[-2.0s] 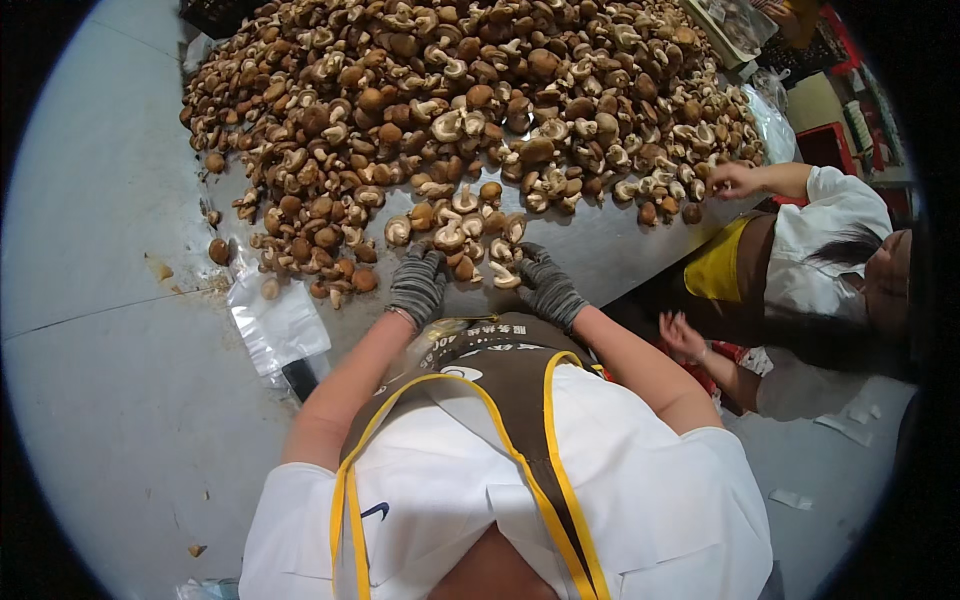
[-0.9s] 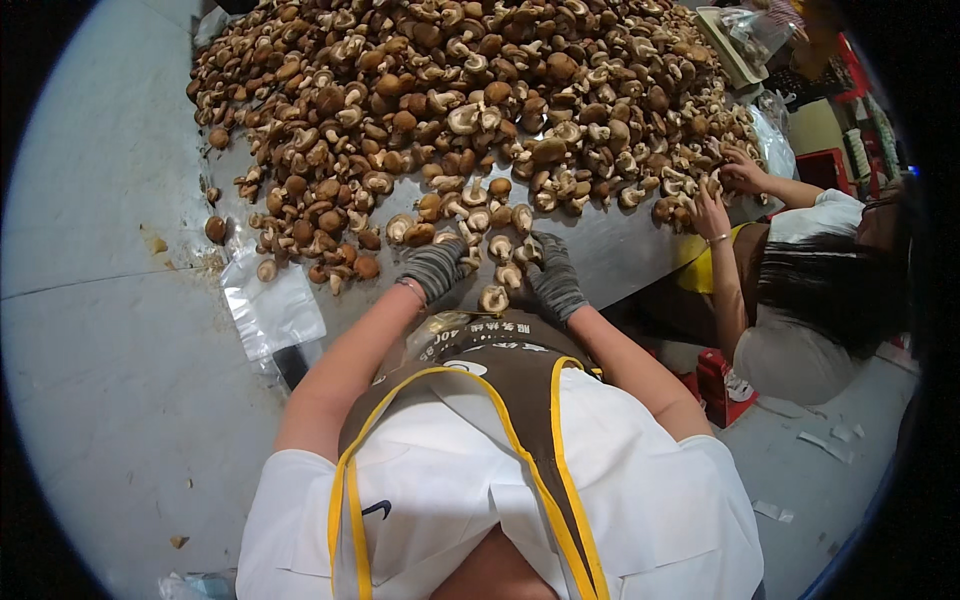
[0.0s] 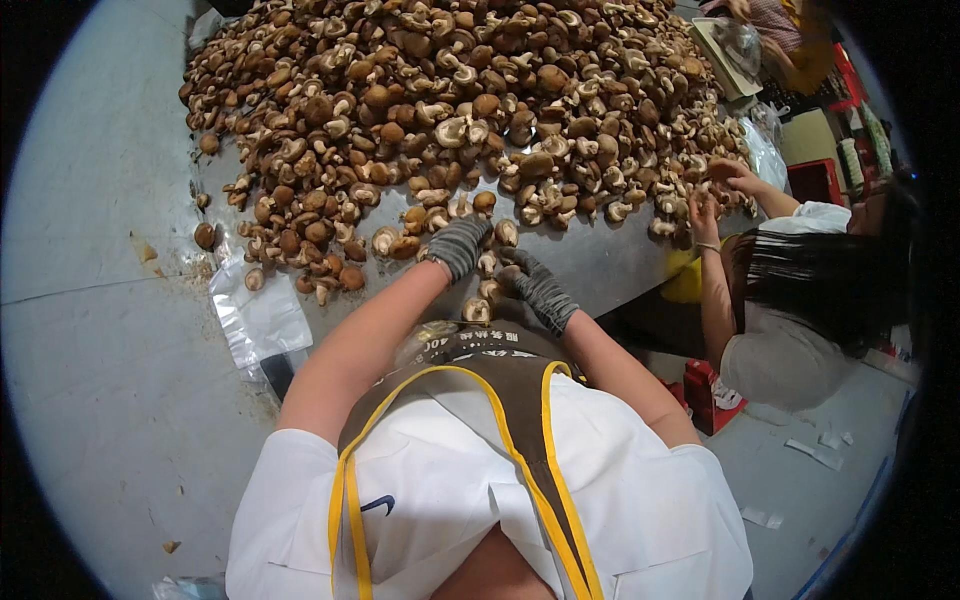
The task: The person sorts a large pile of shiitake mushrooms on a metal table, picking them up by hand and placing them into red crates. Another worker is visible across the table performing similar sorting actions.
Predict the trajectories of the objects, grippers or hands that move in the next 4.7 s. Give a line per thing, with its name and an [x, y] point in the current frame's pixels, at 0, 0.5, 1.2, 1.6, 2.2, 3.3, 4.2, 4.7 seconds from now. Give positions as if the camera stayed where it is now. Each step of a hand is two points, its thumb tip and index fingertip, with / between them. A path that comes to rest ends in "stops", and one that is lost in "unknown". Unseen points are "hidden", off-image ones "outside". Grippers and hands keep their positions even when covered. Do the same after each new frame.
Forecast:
handful of brown shiitake mushrooms: hidden hidden hidden hidden [491, 257] [503, 279] [492, 272] [494, 273]
cluster of open-capped shiitake mushrooms: [483, 252] [449, 252] stops
left hand: [479, 245]/[484, 226] [437, 223]/[423, 193] [459, 217]/[452, 198] [420, 217]/[414, 206] [456, 240]/[452, 229] [443, 195]/[445, 181] [447, 226]/[448, 216] [413, 200]/[407, 182]
right hand: [503, 275]/[500, 255] [504, 265]/[510, 227] [507, 267]/[506, 241] [512, 251]/[510, 235] [490, 253]/[482, 246] [504, 252]/[490, 258] [489, 256]/[479, 248] [506, 244]/[484, 250]

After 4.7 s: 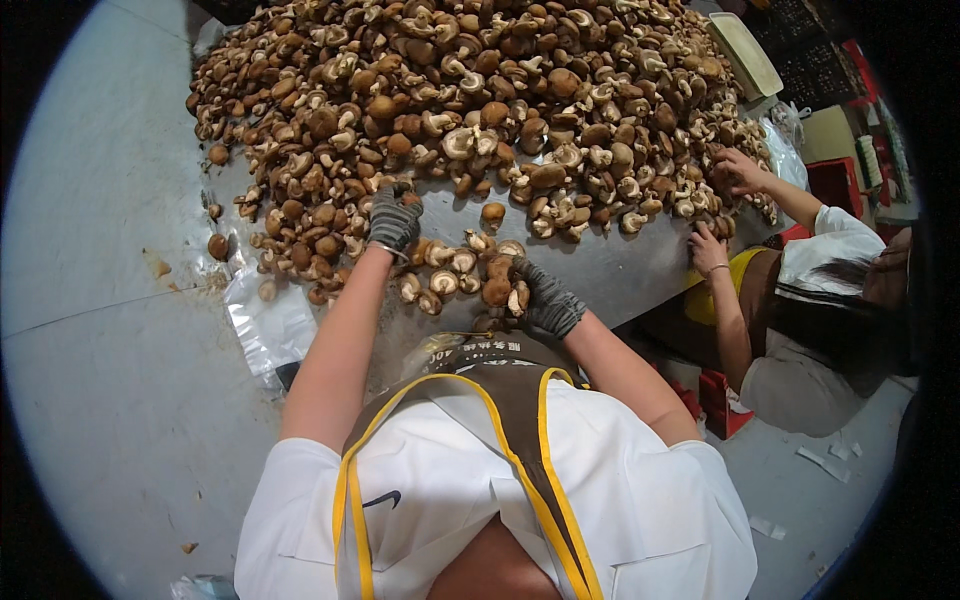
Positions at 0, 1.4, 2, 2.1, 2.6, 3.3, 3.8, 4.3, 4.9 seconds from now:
handful of brown shiitake mushrooms: [504, 286] [413, 303] [403, 409] [423, 431] hidden hidden hidden hidden hidden
handful of brown shiitake mushrooms: hidden hidden hidden hidden hidden [359, 372] [379, 336] [401, 339] [397, 343]
left hand: [423, 210]/[416, 192] [434, 293]/[439, 265] [405, 400]/[403, 400] [430, 426]/[426, 428] [443, 472]/[445, 474] [323, 377]/[342, 356] [373, 339]/[370, 319] [393, 334]/[400, 330] [378, 328]/[395, 326]
right hand: [516, 257]/[494, 263] [413, 314]/[400, 278] [444, 327]/[434, 319] [435, 336]/[422, 329] [447, 344]/[436, 341] [384, 381]/[376, 353] [386, 338]/[391, 326] [404, 337]/[397, 329] [402, 346]/[395, 336]

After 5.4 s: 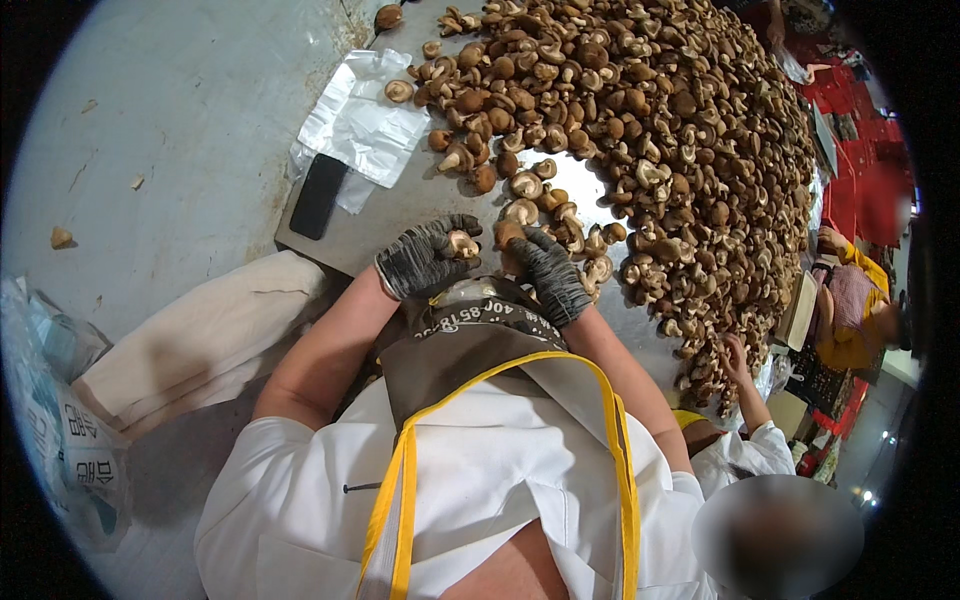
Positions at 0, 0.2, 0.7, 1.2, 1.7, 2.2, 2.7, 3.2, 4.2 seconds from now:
handful of brown shiitake mushrooms: [486, 242] [478, 239] [492, 240] [509, 241] [534, 249] [521, 208] [517, 245] hidden hidden
left hand: [475, 261]/[480, 238] [480, 252]/[488, 244] [494, 262]/[499, 241] [498, 235]/[507, 231] [526, 255]/[530, 232] [523, 206]/[522, 193] [516, 255]/[512, 223] [367, 337]/[364, 332] [542, 255]/[536, 227]
right hand: [517, 240]/[510, 233] [558, 237]/[550, 237] [565, 250]/[560, 251] [549, 267]/[543, 258] [550, 274]/[547, 267] [574, 262]/[567, 256] [527, 261]/[532, 239] [565, 286]/[573, 269] [541, 301]/[580, 275]

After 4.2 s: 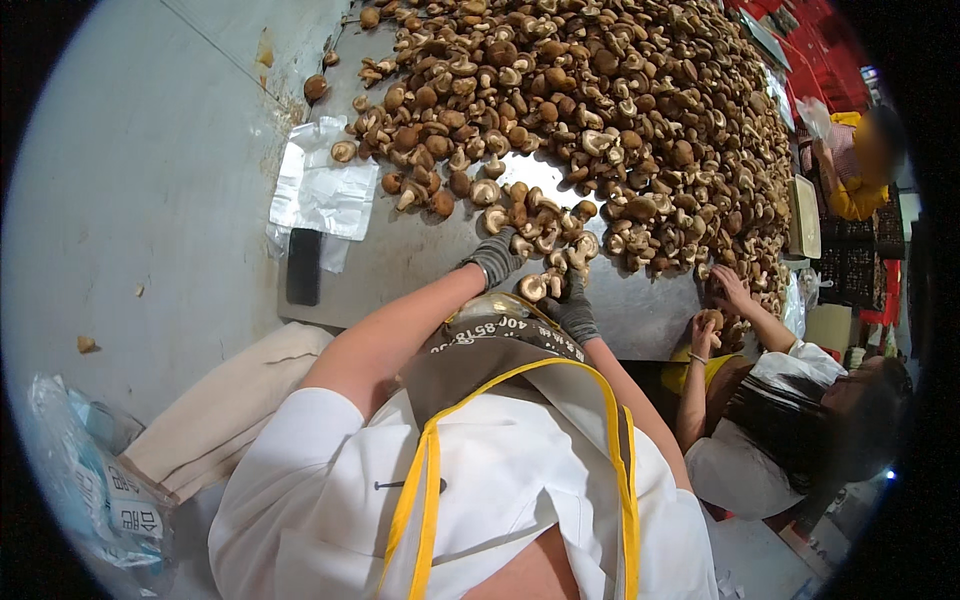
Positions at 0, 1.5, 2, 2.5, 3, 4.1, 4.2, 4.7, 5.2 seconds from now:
clear plastic bag: [326, 187] [326, 187] [326, 187] [326, 180] [328, 161] [530, 276] [531, 272] [564, 268] [554, 266]
left hand: [525, 256]/[513, 233] [517, 227]/[499, 195] [474, 220]/[471, 198] [348, 199]/[340, 198] [330, 135]/[331, 128] [499, 246]/[508, 250] [497, 249]/[505, 251] [511, 252]/[508, 247] [509, 252]/[514, 245]
right hand: [541, 301]/[571, 263] [545, 318]/[576, 293] [543, 316]/[550, 301] [553, 328]/[554, 316] [550, 326]/[555, 318] [571, 263]/[566, 252] [577, 263]/[573, 250] [558, 273]/[576, 262] [558, 286]/[557, 300]

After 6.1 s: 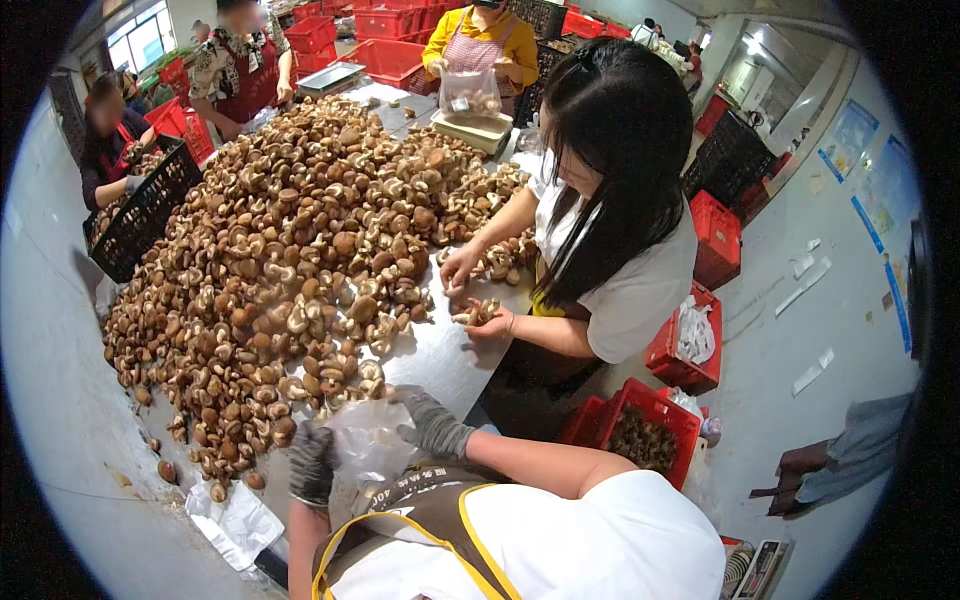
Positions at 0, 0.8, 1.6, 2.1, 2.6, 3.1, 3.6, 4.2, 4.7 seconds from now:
clear plastic bag: [366, 438] [360, 443] [390, 423] [346, 389] [343, 396] [345, 385] [345, 392] [355, 418] [346, 430]
cluster of open-capped shiitake mushrooms: [354, 403] [354, 403] [354, 403] [340, 390] [336, 399] [341, 391] [342, 401] [347, 413] [335, 426]
left hand: [312, 427]/[318, 428] [278, 456]/[285, 445] [332, 443]/[347, 444] [300, 399]/[291, 403] [309, 385]/[303, 370] [309, 359]/[283, 356] [321, 364]/[312, 358] [368, 428]/[366, 417] [312, 455]/[297, 443]
right hand: [396, 424]/[391, 396] [424, 444]/[400, 420] [410, 410]/[403, 399] [352, 364]/[351, 356] [324, 361]/[327, 359] [347, 334]/[341, 347] [335, 340]/[330, 359] [379, 383]/[368, 382] [376, 399]/[373, 381]

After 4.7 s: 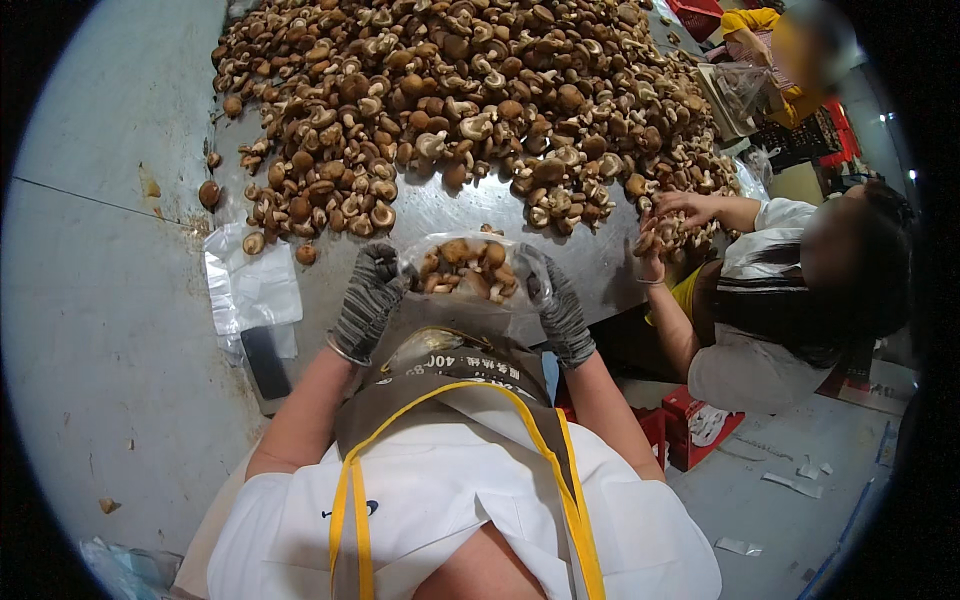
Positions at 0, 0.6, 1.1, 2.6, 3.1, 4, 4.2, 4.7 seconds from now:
clear plastic bag: [465, 279] [477, 303] [541, 202] [649, 57] stops
cluster of open-capped shiitake mushrooms: [465, 271] [472, 299] [519, 215] [646, 61] stops
handful of brown shiitake mushrooms: hidden hidden hidden [438, 256] [427, 282] [416, 272] [435, 258] [433, 264]
left hand: [406, 277]/[397, 255] [474, 292]/[479, 268] [445, 190]/[451, 172] [435, 252]/[438, 244] [423, 282]/[427, 269] [406, 261]/[417, 253] [418, 247]/[434, 239] [427, 244]/[446, 246]
right hand: [526, 275]/[524, 249] [437, 351]/[439, 325] [613, 172]/[597, 157] [463, 243]/[461, 222] [498, 252]/[504, 225] [515, 210]/[522, 195] [492, 223]/[488, 212] [494, 242]/[495, 220]

